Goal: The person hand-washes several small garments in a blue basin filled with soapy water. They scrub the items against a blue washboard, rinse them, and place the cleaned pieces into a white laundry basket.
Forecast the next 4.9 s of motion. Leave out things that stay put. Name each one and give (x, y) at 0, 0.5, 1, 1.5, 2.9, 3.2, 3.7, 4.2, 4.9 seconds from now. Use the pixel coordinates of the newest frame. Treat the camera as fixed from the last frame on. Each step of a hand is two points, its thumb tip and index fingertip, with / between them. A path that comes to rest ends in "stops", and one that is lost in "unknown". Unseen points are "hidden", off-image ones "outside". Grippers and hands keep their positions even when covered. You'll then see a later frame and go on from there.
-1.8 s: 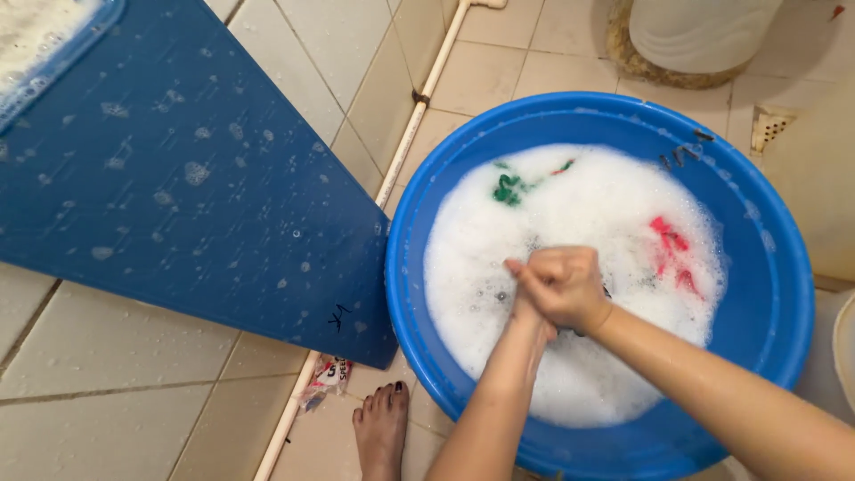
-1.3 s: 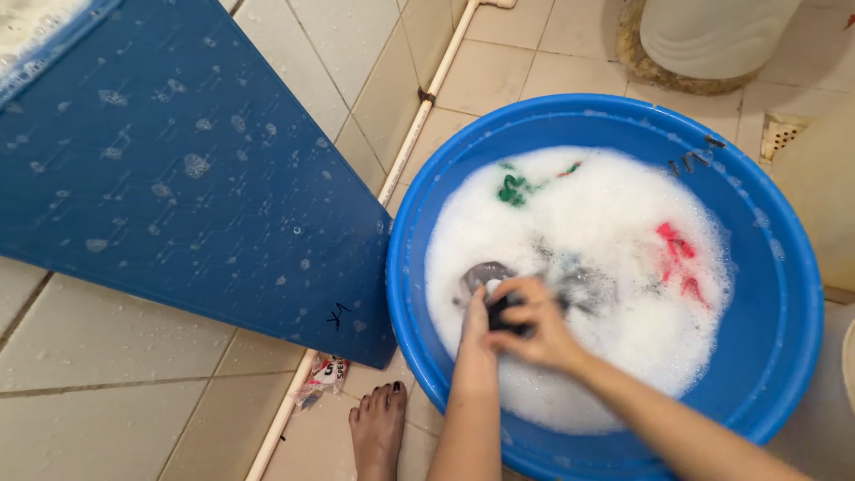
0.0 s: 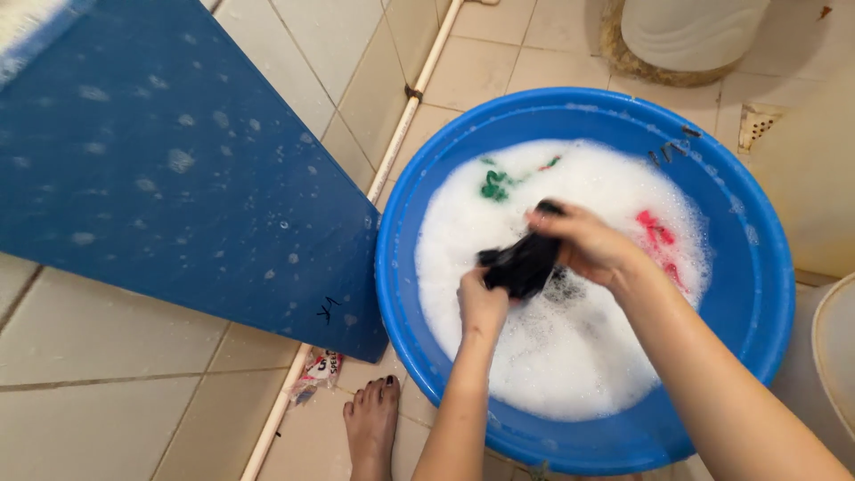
small black garment: (524, 262) (554, 232) (300, 395) hidden hidden hidden hidden hidden hidden
black sock: hidden hidden hidden hidden (565, 250) (587, 242) (545, 296) (544, 259) (540, 293)
left hand: (514, 279)/(510, 263) (532, 205)/(533, 184) outside/(332, 375) unknown
right hand: (528, 228)/(525, 226) (541, 181)/(533, 162) outside/(162, 257) unknown

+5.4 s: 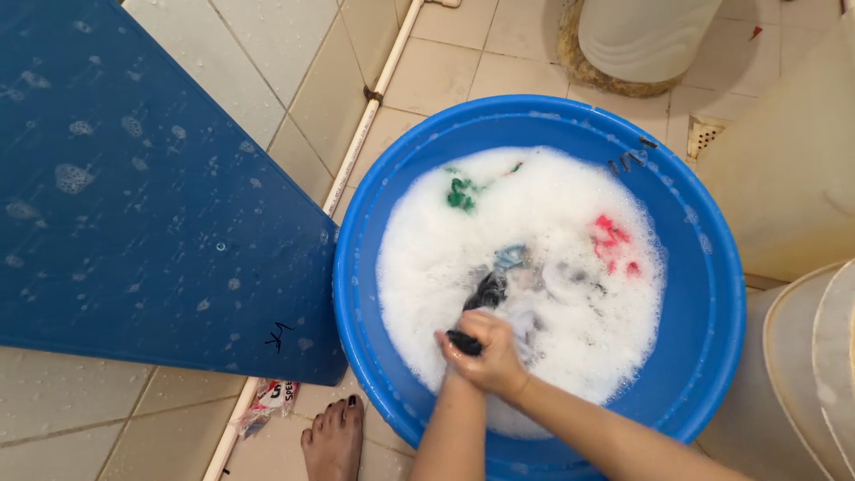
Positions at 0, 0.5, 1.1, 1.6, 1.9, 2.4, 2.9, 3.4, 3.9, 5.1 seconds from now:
black sock: (477, 314) (509, 274) (517, 258) (635, 72) (591, 113) (601, 121) stops
teal and green patterned garment: (509, 257) hidden hidden hidden hidden hidden (522, 296) (476, 304) (481, 274) (572, 187)
left hand: (482, 279)/(505, 283) (462, 273)/(473, 272) (472, 269)/(490, 260) (534, 235)/(510, 210) (521, 294)/(512, 272) (477, 261)/(481, 269) (483, 272)/(502, 271) (471, 266)/(488, 263) (453, 271)/(467, 266) (519, 205)/(528, 197)
right hand: (457, 328)/(468, 328) (525, 266)/(525, 260) (519, 207)/(535, 217) (666, 40)/outside (591, 153)/(610, 100) (515, 277)/(514, 256) (544, 214)/(550, 217) (450, 328)/(474, 324) (490, 296)/(501, 282) (601, 175)/(603, 138)

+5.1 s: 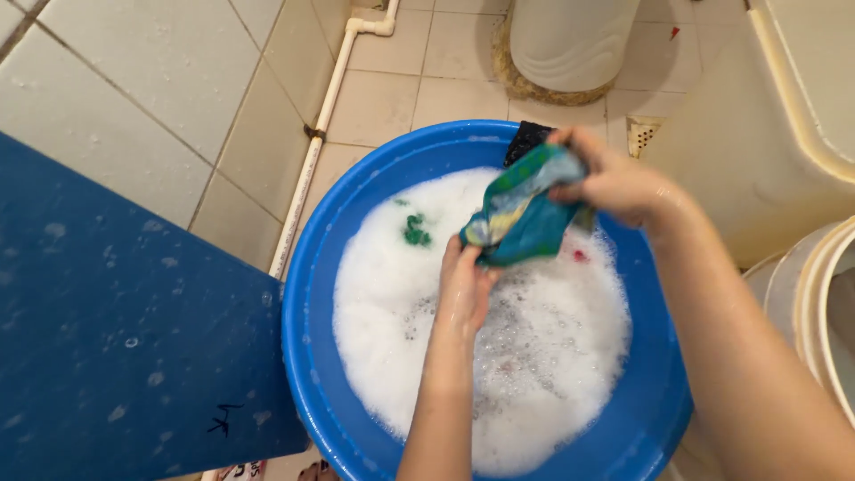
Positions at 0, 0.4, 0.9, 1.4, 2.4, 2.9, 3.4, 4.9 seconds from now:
teal and green patterned garment: (524, 207) (550, 139) (559, 149) stops
black sock: hidden hidden (444, 326) (439, 328) (428, 331) (460, 321) (476, 311) (489, 337)
light gray garment: hidden hidden hidden (474, 330) (442, 310) stops
left hand: (474, 232)/(482, 221) (472, 259)/(453, 238) (480, 383)/(446, 335) (408, 308)/(403, 311) (417, 320)/(412, 318) (450, 324)/(449, 313) (444, 318)/(455, 306) (469, 306)/(482, 305)
right hand: (551, 192)/(547, 154) (540, 155)/(553, 115) (518, 363)/(523, 347) (535, 282)/(538, 256) (459, 351)/(461, 345) (475, 341)/(473, 314) (491, 313)/(480, 301) (479, 273)/(493, 287)

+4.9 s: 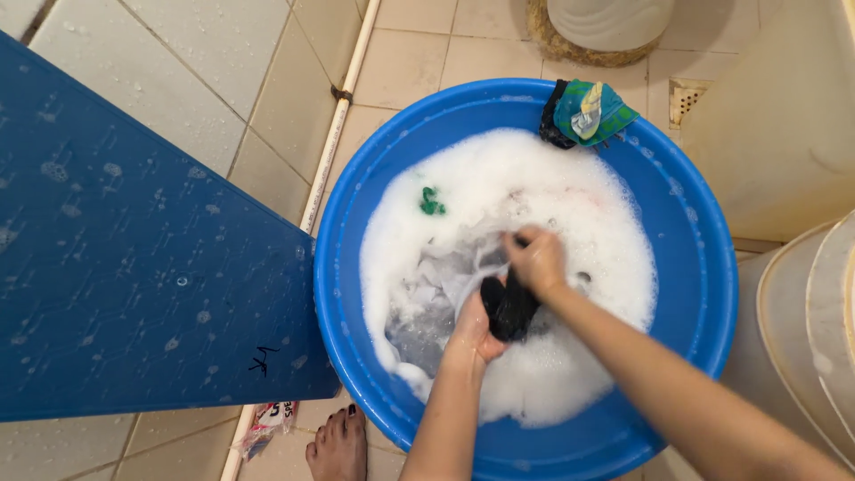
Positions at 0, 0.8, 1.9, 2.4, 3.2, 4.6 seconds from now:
black sock: (509, 302) (469, 305) (516, 186) (532, 232) (619, 130) (619, 130)
left hand: (490, 271)/(503, 271) (481, 278)/(480, 268) (477, 221)/(479, 189) (492, 218)/(510, 223) (533, 358)/(520, 314) (472, 289)/(484, 287)
right hand: (502, 237)/(516, 252) (430, 341)/(460, 336) (532, 159)/(531, 152) (521, 145)/(536, 165) (545, 208)/(546, 179) (450, 358)/(455, 347)

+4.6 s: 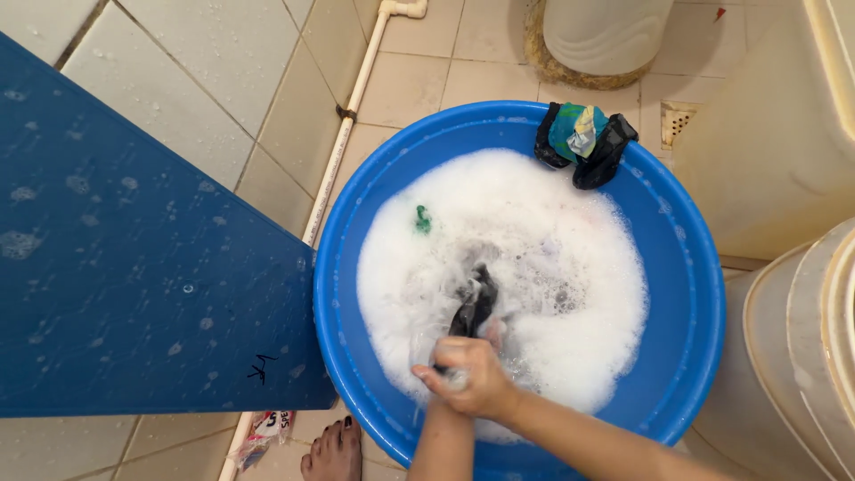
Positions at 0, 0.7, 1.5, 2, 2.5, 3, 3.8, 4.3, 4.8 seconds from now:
black underwear: (470, 314) (493, 295) (497, 290) (512, 263) (489, 294) (476, 310) (508, 324) (448, 322) (492, 300)
left hand: (463, 302)/(475, 300) (459, 322)/(453, 289) (469, 267)/(476, 256) (418, 289)/(425, 300) (468, 264)/(470, 268) (472, 261)/(459, 259) (490, 281)/(507, 287) (403, 277)/(422, 287) (444, 287)/(457, 292)
right hand: (438, 368)/(442, 358) (500, 273)/(505, 273) (485, 258)/(461, 243) (562, 195)/(545, 189) (512, 268)/(514, 271) (490, 277)/(489, 281) (474, 250)/(499, 276) (490, 309)/(494, 299) (490, 226)/(499, 235)

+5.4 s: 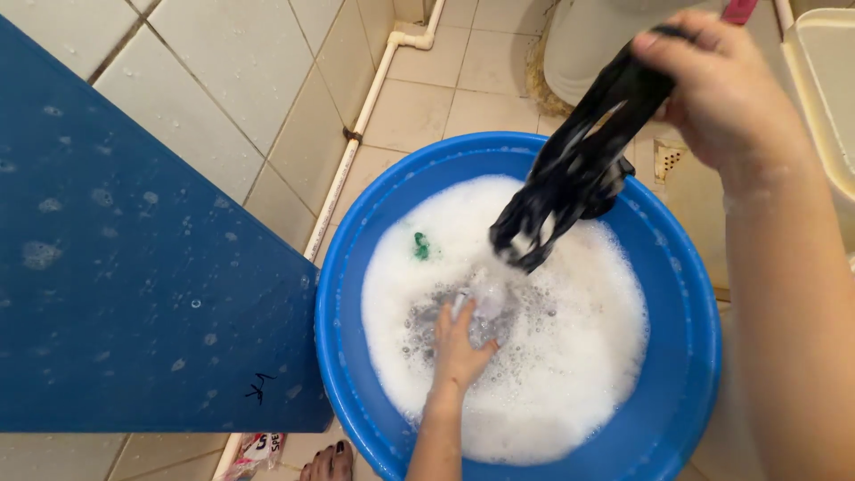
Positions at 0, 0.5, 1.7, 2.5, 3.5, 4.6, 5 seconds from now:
black underwear: (577, 160) (568, 185) (592, 180) stops
red garment: hidden hidden hidden (488, 325) (466, 323) (467, 321) (478, 322)
light gray garment: (486, 305) hidden (498, 361) (514, 398) hidden hidden hidden
left hand: (493, 346)/(468, 301) (491, 355)/(480, 309) (485, 393)/(474, 376) (455, 309)/(464, 303) (427, 302)/(443, 294) (391, 305)/(400, 291) (468, 304)/(483, 298)
right hand: (645, 48)/(641, 50) (570, 183)/(604, 127) (529, 312)/(536, 279) (488, 330)/(501, 299) (481, 339)/(484, 328) (563, 317)/(561, 313) (452, 379)/(470, 369)

